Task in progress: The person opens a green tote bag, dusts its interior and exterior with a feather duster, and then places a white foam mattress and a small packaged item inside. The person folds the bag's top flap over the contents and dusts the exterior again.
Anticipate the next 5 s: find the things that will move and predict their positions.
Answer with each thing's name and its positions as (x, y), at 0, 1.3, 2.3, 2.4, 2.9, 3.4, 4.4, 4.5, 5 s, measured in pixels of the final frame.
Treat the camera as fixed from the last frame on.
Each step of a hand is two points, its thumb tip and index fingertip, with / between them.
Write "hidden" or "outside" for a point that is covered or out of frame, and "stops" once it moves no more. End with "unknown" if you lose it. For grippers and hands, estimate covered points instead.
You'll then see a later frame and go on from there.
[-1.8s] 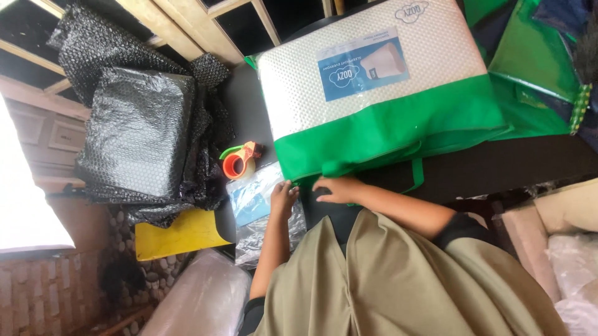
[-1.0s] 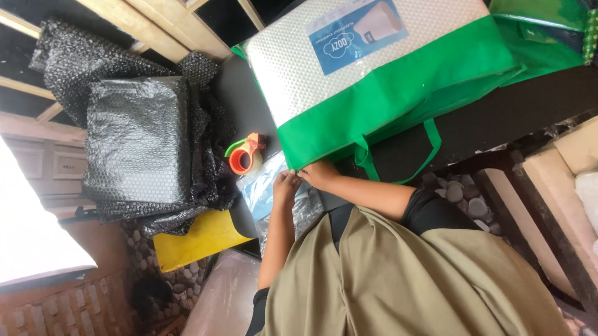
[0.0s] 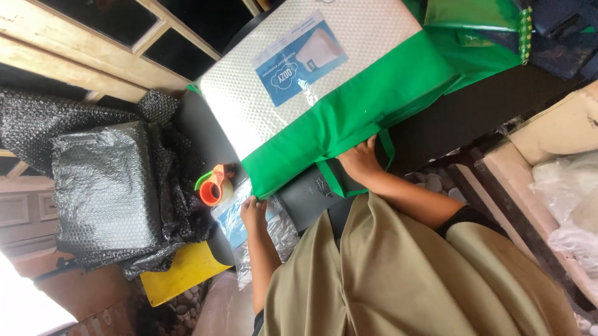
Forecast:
dark feather duster: (526, 13) (526, 13) outside outside outside (263, 34) (250, 96) (275, 47) (350, 18)
left hand: (253, 195)/(249, 197) (316, 150)/(298, 127) (313, 147)/(288, 135) (314, 149)/(289, 137) (326, 160)/(296, 150) (331, 156)/(295, 151) (330, 164)/(296, 149) (330, 164)/(296, 148) (329, 169)/(294, 152)
right hand: (339, 155)/(342, 142) (347, 149)/(352, 154) (526, 30)/(562, 13) (519, 36)/(543, 21) (410, 58)/(411, 58) (335, 65)/(336, 56) (333, 93)/(331, 88) (339, 82)/(337, 74) (407, 66)/(407, 57)

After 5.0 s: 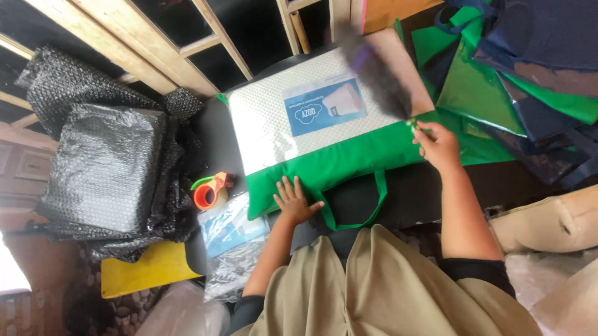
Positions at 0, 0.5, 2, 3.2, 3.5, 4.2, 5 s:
green tote bag with white foam pillow: (335, 121) (335, 121) (335, 121) (332, 116) (343, 126) (337, 114) (347, 126)
dark feather duster: (380, 81) (364, 87) (402, 124) (496, 76) (496, 76) (496, 76) (485, 74)
left hand: (324, 204)/(295, 179) (335, 174)/(308, 151) (334, 185)/(306, 155) (247, 204)/(249, 209) (215, 202)/(220, 208) (234, 185)/(240, 179) (254, 199)/(251, 212)
right hand: (415, 133)/(416, 126) (413, 125)/(410, 113) (473, 144)/(463, 135) (429, 161)/(441, 147) (463, 121)/(472, 126) (435, 144)/(444, 119) (485, 130)/(504, 112)

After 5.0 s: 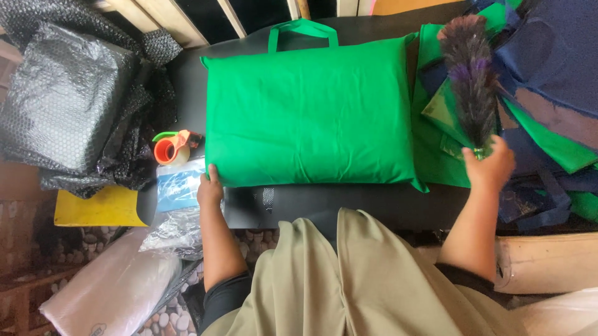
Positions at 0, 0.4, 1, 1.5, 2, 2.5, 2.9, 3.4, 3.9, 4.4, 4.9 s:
dark feather duster: (472, 91) (458, 94) (259, 103) (271, 87) (262, 89) (277, 84) (350, 66) (342, 69) (363, 69) (440, 77) (426, 79)
left hand: (210, 165)/(209, 176) (218, 165)/(201, 168) (270, 162)/(256, 148) (270, 162)/(254, 142) (269, 161)/(253, 143) (267, 161)/(252, 142) (268, 160)/(252, 142) (260, 155)/(246, 148) (226, 148)/(218, 161) (235, 160)/(232, 158) (239, 157)/(233, 157)
right hand: (459, 151)/(484, 138) (444, 159)/(461, 148) (343, 161)/(336, 131) (335, 138)/(335, 124) (329, 137)/(326, 123) (340, 133)/(337, 119) (380, 121)/(382, 109) (383, 126)/(382, 114) (400, 127)/(400, 114) (458, 139)/(461, 128) (460, 141)/(461, 130)

